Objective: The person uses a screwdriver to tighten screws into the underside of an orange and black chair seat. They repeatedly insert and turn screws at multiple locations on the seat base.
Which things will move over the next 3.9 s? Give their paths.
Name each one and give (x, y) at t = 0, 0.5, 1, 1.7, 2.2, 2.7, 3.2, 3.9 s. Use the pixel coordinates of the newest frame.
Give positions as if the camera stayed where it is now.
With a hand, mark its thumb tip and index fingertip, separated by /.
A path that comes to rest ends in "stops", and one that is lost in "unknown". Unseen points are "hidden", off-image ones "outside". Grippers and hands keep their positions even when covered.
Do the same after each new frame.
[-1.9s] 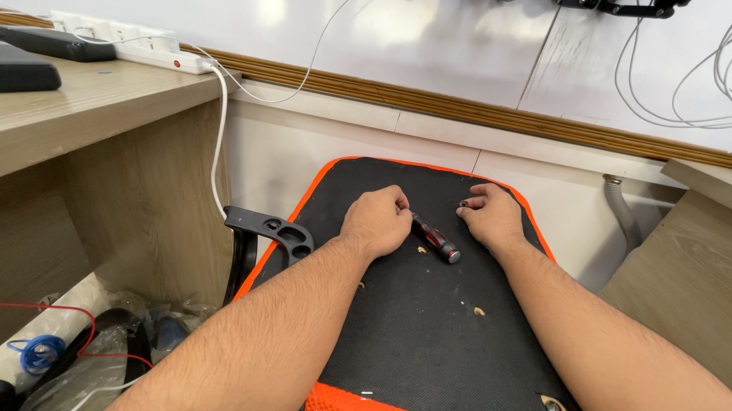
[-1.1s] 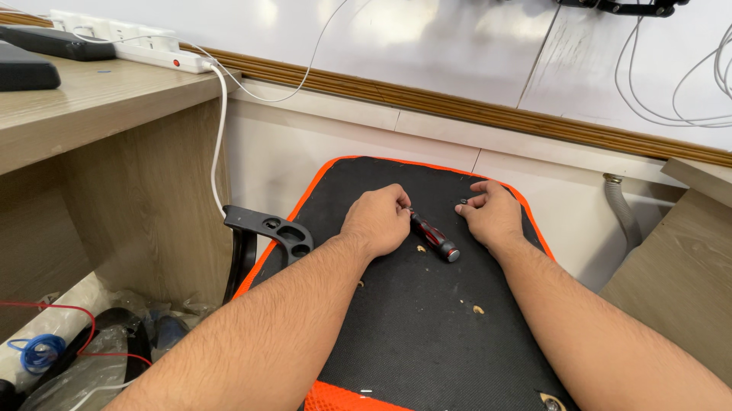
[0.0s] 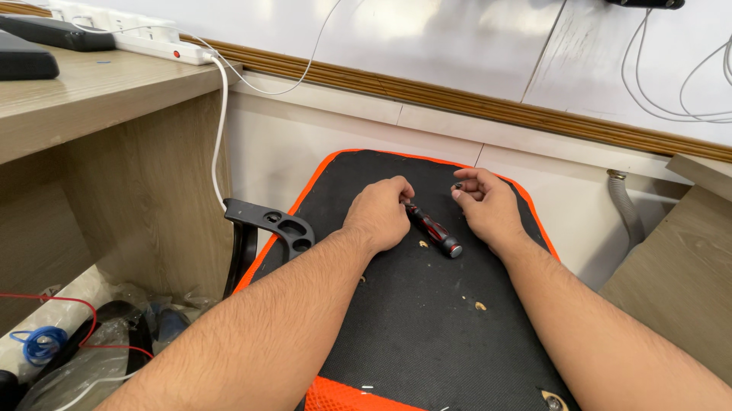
black screw: (459, 186) (420, 194) stops
left hand: (401, 204)/(408, 195) (402, 206)/(407, 197) (405, 194)/(408, 192) (418, 200)/(414, 201) (421, 198)/(415, 204) (414, 194)/(412, 195) (411, 199)/(413, 190) (414, 201)/(417, 192)
right hand: (455, 193)/(455, 177) (422, 197)/(421, 188) (427, 189)/(431, 180) (427, 190)/(430, 183) (427, 189)/(429, 186) stops

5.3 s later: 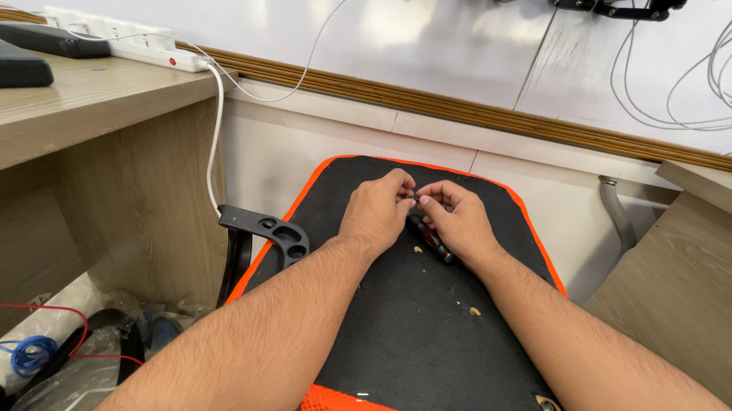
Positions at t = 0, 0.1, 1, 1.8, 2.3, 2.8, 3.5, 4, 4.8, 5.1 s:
red and black screwdriver: (423, 229) (423, 229) (423, 229) (423, 229) (423, 229) (423, 229) (423, 229) (412, 224) (437, 174) (425, 187)
black screw: (415, 196) (416, 197) (414, 199) (410, 204) (412, 204) (410, 204) (398, 203) (400, 211) (403, 225) (403, 225)
left hand: (410, 200)/(409, 188) (409, 201)/(408, 188) (407, 199)/(410, 196) (406, 197)/(408, 196) (409, 203)/(409, 198) (406, 196)/(408, 196) (401, 206)/(398, 198) (383, 200)/(377, 192) (375, 203)/(380, 195) (376, 204)/(379, 195)
right hand: (423, 199)/(418, 197) (423, 199)/(418, 196) (422, 200)/(419, 196) (418, 209)/(426, 186) (421, 205)/(423, 195) (416, 210)/(415, 204) (437, 202)/(440, 196) (410, 237)/(417, 210) (439, 186)/(446, 176) (427, 196)/(434, 188)

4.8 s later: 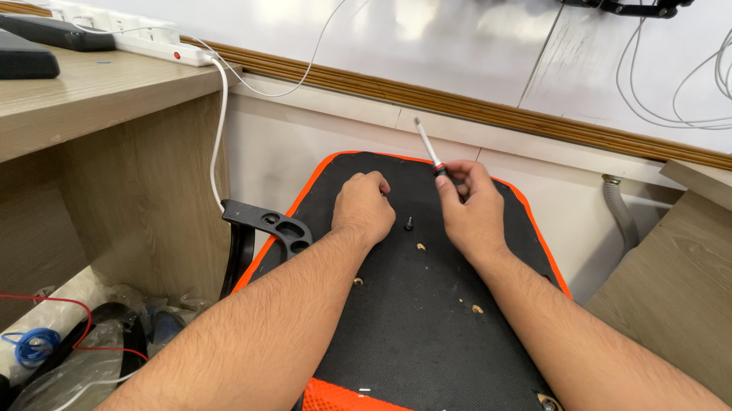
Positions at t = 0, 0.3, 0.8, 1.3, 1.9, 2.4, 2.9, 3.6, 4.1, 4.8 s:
red and black screwdriver: (441, 171) (429, 185) (425, 185) (425, 194) (428, 198) (420, 188) (500, 174) (503, 179) (486, 194) (484, 193)
left hand: (379, 200)/(384, 192) (380, 201)/(383, 192) (391, 208)/(396, 200) (397, 211)/(398, 200) (405, 203)/(396, 176) (405, 193)/(400, 187) (410, 218)/(399, 198) (416, 221)/(411, 211) (407, 219)/(415, 219) (417, 215)/(424, 221)
right hand: (444, 184)/(450, 174) (431, 193)/(439, 186) (427, 190)/(434, 182) (429, 198)/(438, 189) (440, 189)/(444, 193) (439, 182)/(439, 178) (525, 155)/(523, 157) (521, 153)/(529, 146) (522, 155)/(513, 157) (523, 153)/(515, 150)

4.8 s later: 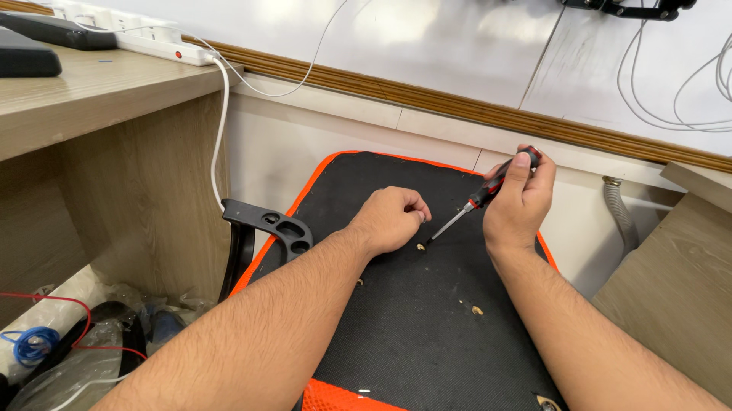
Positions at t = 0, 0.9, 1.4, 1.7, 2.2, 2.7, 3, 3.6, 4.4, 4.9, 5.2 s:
red and black screwdriver: (485, 193) (494, 182) (497, 183) (485, 178) (472, 175) (482, 175) (475, 176) (471, 171) (474, 170) (527, 169) (512, 169)
left hand: (418, 215)/(425, 221) (426, 217)/(417, 217) (434, 219)/(428, 220) (428, 221)/(423, 215) (428, 232)/(426, 222) (421, 226)/(424, 216) (425, 229)/(426, 220) (427, 229)/(426, 218) (428, 232)/(428, 222) (429, 217)/(426, 216) (428, 220)/(425, 215)
right hand: (524, 153)/(516, 150) (541, 154)/(542, 142) (546, 153)/(545, 139) (513, 149)/(529, 138) (485, 151)/(520, 123) (500, 150)/(535, 125) (487, 153)/(533, 120) (473, 155)/(523, 118) (464, 164)/(466, 165) (520, 162)/(520, 159) (502, 167)/(503, 162)

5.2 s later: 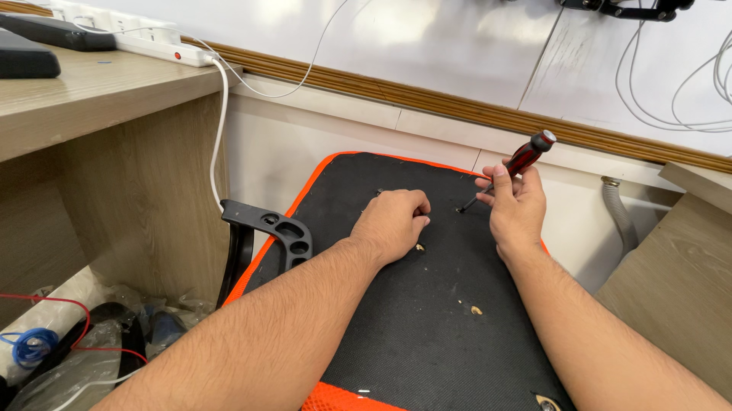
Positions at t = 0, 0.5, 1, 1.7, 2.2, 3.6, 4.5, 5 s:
red and black screwdriver: (510, 169) (504, 169) (498, 167) (530, 182) (540, 193) (529, 176) (512, 162) (491, 153)
left hand: (426, 220)/(424, 215) (428, 221)/(426, 215) (442, 214)/(442, 207) (462, 209)/(461, 205) (466, 211)/(465, 208) (466, 221)/(464, 207) (475, 238)/(461, 204) (474, 237)/(463, 210)
right hand: (500, 167)/(502, 162) (494, 169)/(495, 163) (489, 163)/(487, 167) (523, 171)/(519, 177) (539, 181)/(530, 190) (524, 170)/(520, 167) (504, 155)/(508, 151) (474, 174)/(467, 184)

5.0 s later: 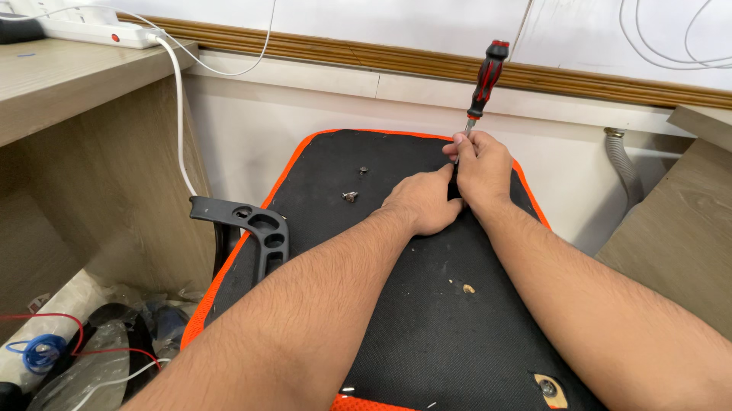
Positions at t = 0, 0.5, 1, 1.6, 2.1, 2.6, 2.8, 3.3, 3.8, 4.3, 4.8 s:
left hand: (462, 202)/(450, 175) (467, 205)/(451, 172) (466, 203)/(452, 172) (467, 203)/(457, 176) (465, 207)/(442, 152) (465, 207)/(443, 149) (465, 207)/(445, 149) (465, 207)/(447, 149) (467, 207)/(447, 150) (468, 207)/(447, 152) (466, 206)/(459, 180)

